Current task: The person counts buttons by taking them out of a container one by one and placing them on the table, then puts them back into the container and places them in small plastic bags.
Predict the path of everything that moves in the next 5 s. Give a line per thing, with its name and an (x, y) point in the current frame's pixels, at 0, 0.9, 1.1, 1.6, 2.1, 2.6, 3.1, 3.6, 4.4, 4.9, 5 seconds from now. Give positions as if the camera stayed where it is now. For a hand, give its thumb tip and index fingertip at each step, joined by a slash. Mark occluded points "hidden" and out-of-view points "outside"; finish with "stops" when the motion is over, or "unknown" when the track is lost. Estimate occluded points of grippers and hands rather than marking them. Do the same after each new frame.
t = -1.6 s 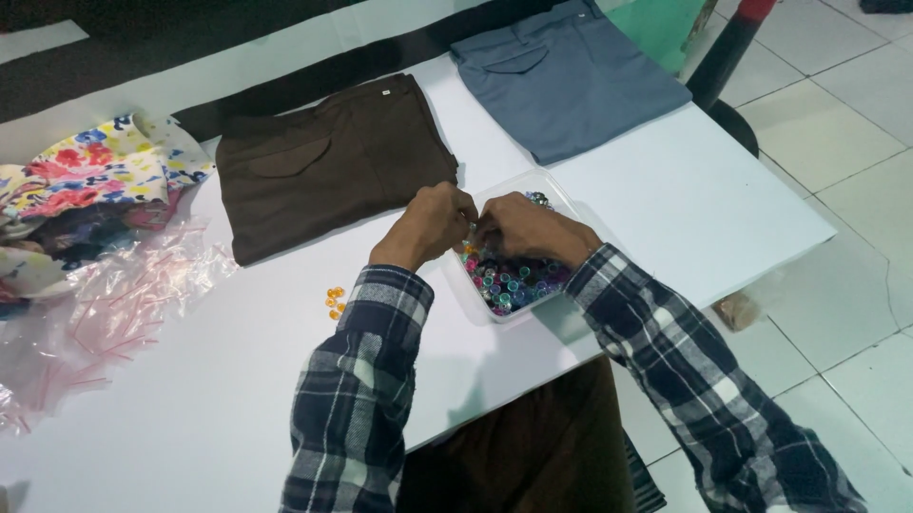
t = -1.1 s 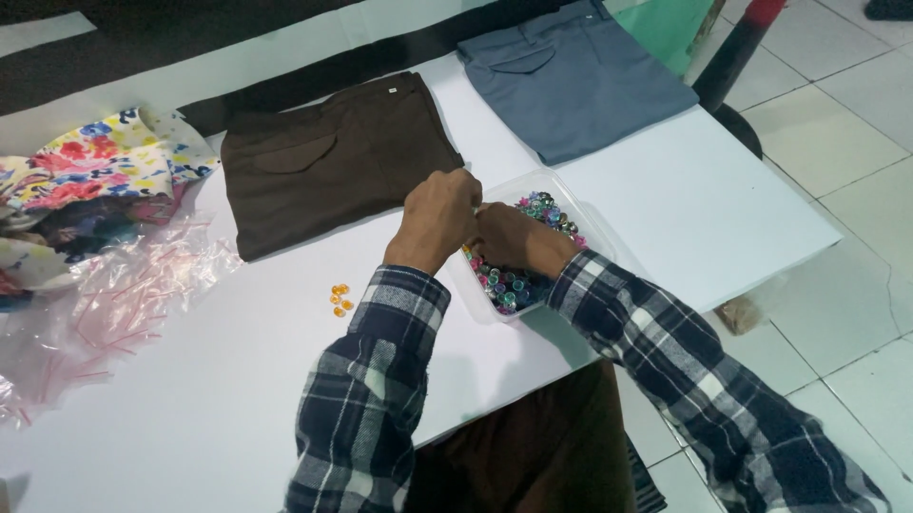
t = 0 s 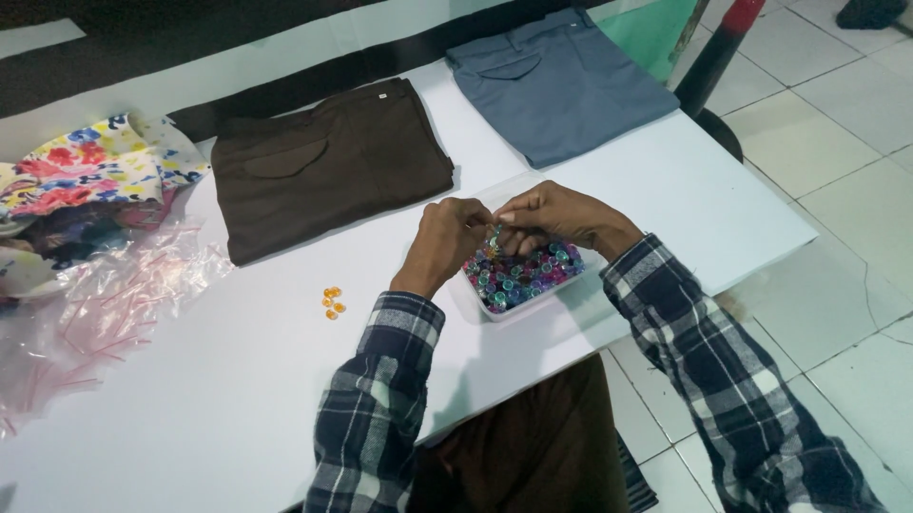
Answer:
orange button: hidden hidden hidden hidden (330, 350) (332, 339) (329, 327) stops
left hand: (481, 231)/(494, 222) (492, 226)/(494, 211) (480, 232)/(475, 213) (372, 385)/(357, 375) (332, 354)/(329, 343) (334, 344)/(330, 333) (335, 334)/(324, 322) (330, 336)/(315, 321) (475, 267)/(483, 256) (463, 259)/(471, 250) (462, 259)/(469, 249)
right hand: (499, 222)/(487, 227) (491, 211)/(489, 213) (485, 219)/(478, 214) (378, 384)/(364, 369) (344, 340)/(342, 330) (346, 338)/(342, 325) (347, 333)/(341, 315) (345, 330)/(342, 310) (502, 254)/(491, 250) (507, 260)/(506, 257) (507, 259)/(506, 256)

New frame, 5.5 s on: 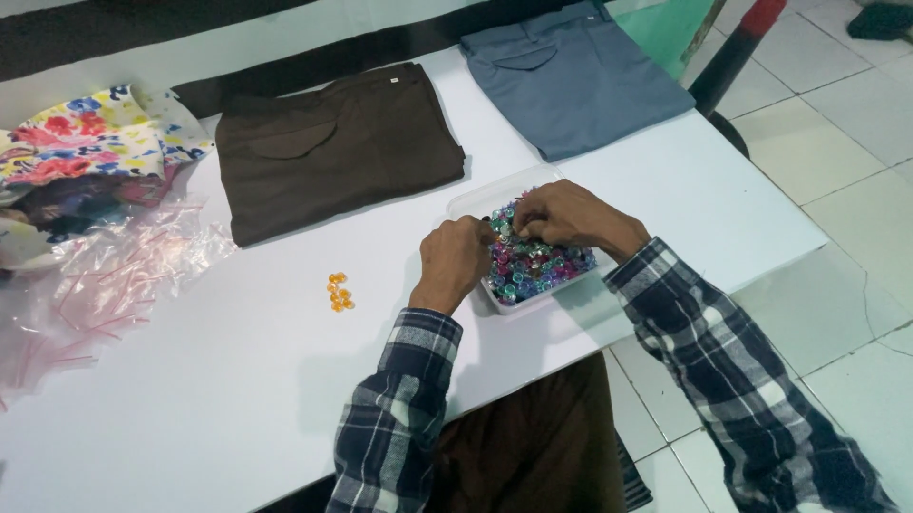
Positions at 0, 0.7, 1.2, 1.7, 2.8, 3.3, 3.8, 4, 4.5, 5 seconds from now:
small clear zip bag: hidden hidden hidden hidden hidden (170, 267) (189, 251) (184, 265) (119, 331) (184, 297)
left hand: (476, 247)/(490, 240) (480, 245)/(485, 222) (492, 232)/(492, 221) (381, 306)/(380, 298) (342, 318)/(319, 306) (240, 338)/(234, 324) (169, 341)/(161, 328) (170, 338)/(165, 328) (105, 339)/(129, 323) (209, 329)/(209, 311)
right hand: (519, 232)/(513, 228) (505, 229)/(495, 217) (500, 225)/(477, 194) (381, 304)/(369, 282) (343, 303)/(340, 290) (278, 304)/(280, 298) (198, 287)/(197, 275) (209, 288)/(210, 289) (139, 301)/(136, 308) (207, 260)/(206, 263)

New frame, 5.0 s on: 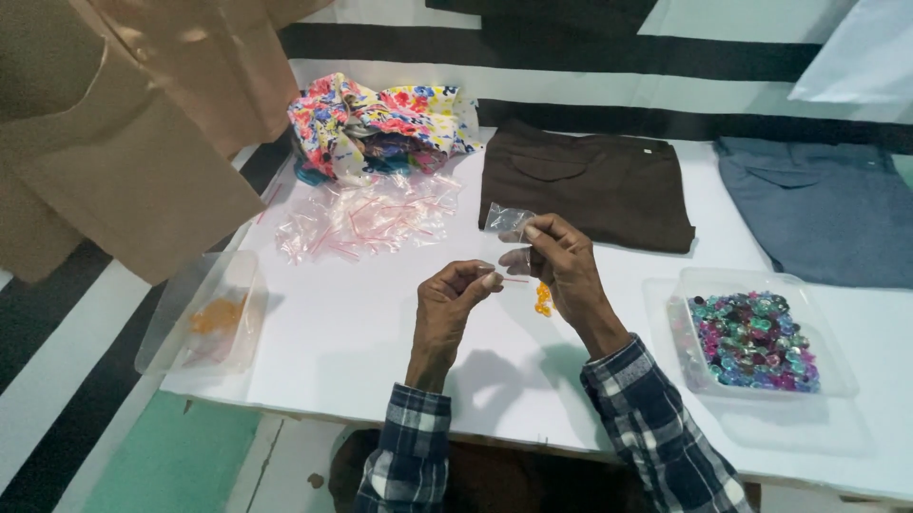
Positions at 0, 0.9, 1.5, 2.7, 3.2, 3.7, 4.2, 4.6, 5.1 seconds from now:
small clear zip bag: (508, 245) (534, 252) (533, 249) (510, 293) (518, 304) (524, 291) (505, 294) (505, 313) (512, 311)
left hand: (498, 276)/(496, 264) (539, 276)/(526, 271) (533, 276)/(537, 258) (493, 289)/(506, 281) (502, 294)/(514, 285) (502, 281)/(513, 269) (489, 290)/(498, 285) (505, 293)/(510, 289) (499, 297)/(506, 303)
right hand: (529, 227)/(522, 229) (538, 288)/(532, 268) (542, 297)/(545, 264) (528, 298)/(518, 306) (530, 301)/(528, 305) (536, 292)/(539, 258) (518, 293)/(504, 296) (518, 299)/(503, 301) (519, 321)/(513, 328)

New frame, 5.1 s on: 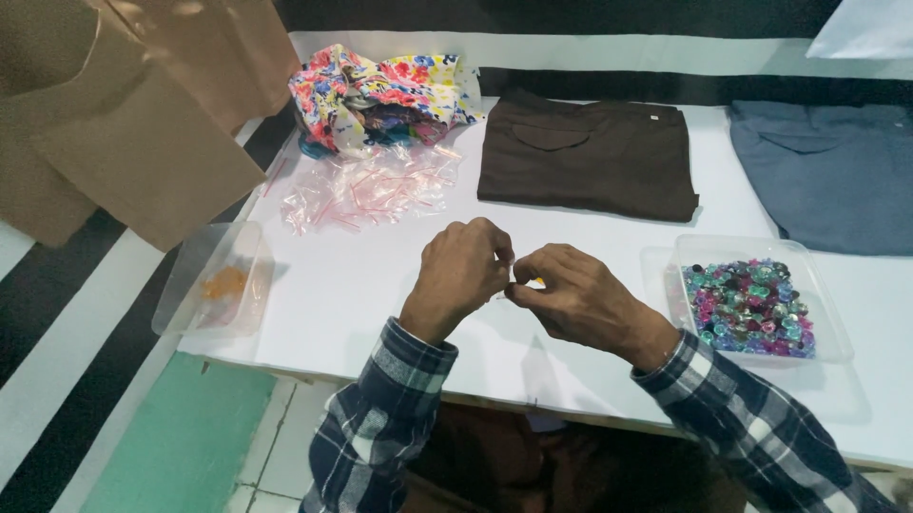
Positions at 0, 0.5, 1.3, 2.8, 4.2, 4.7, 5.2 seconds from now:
small clear zip bag: (509, 276) (504, 276) (502, 266) (499, 272) (493, 264) (498, 270) (484, 265)
orange button: hidden hidden (543, 280) (503, 255) hidden hidden hidden
left hand: (498, 264)/(505, 270) (480, 260)/(491, 264) (487, 252)/(495, 243) (491, 253)/(505, 248) (479, 250)/(490, 241) (487, 247)/(499, 245) (467, 247)/(481, 242)
right hand: (518, 287)/(512, 294) (522, 293)/(524, 288) (558, 274)/(554, 256) (515, 255)/(504, 250) (542, 276)/(535, 265) (517, 253)/(504, 245) (533, 251)/(522, 242)

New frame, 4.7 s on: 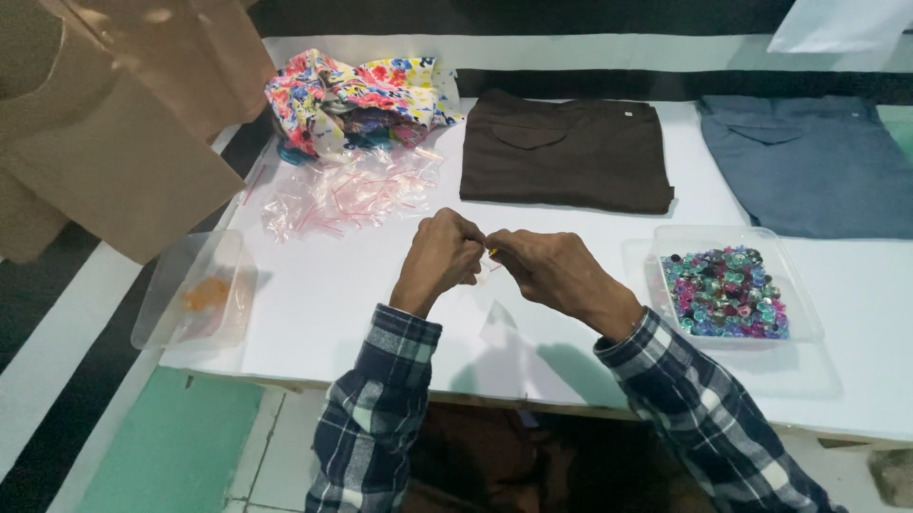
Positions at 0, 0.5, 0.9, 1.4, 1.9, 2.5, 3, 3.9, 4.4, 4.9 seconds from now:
orange button: hidden hidden hidden hidden hidden hidden hidden (516, 249) (499, 258) hidden
left hand: (475, 249)/(487, 246) (455, 249)/(469, 244) (462, 253)/(476, 247) (487, 251)/(500, 247) (474, 250)/(484, 242) (472, 255)/(487, 246) (482, 251)/(495, 248) (492, 252)/(506, 249) (488, 254)/(498, 251) (471, 254)/(485, 250)
right hand: (505, 254)/(491, 246) (520, 251)/(509, 243) (521, 275)/(513, 267) (510, 256)/(502, 251) (538, 252)/(529, 246) (530, 259)/(525, 246) (511, 252)/(499, 246) (525, 257)/(509, 239) (506, 258)/(502, 249) (531, 253)/(522, 246)

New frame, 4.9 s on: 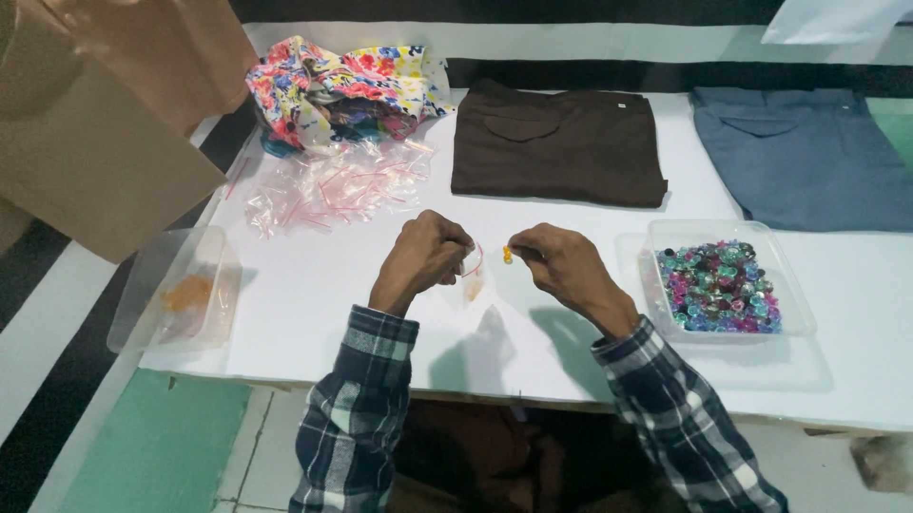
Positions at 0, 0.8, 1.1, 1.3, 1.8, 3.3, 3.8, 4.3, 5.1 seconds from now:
small clear zip bag: (472, 274) (487, 277) (480, 280) (480, 280) (472, 277) (470, 275) (468, 274) (488, 277) (499, 274)
orange button: (508, 259) (492, 260) (485, 260) (480, 260) hidden hidden hidden hidden hidden
left hand: (459, 253)/(472, 248) (476, 254)/(489, 250) (472, 254)/(483, 255) (470, 253)/(481, 255) (459, 257)/(471, 255) (458, 253)/(468, 248) (457, 254)/(467, 248) (478, 250)/(493, 249) (512, 272)/(520, 235)
right hand: (519, 250)/(510, 243) (503, 262)/(485, 245) (493, 264)/(480, 257) (487, 259)/(480, 254) (517, 237)/(506, 235) (511, 232)/(499, 222) (507, 245)/(502, 233) (496, 256)/(486, 255) (533, 271)/(516, 257)

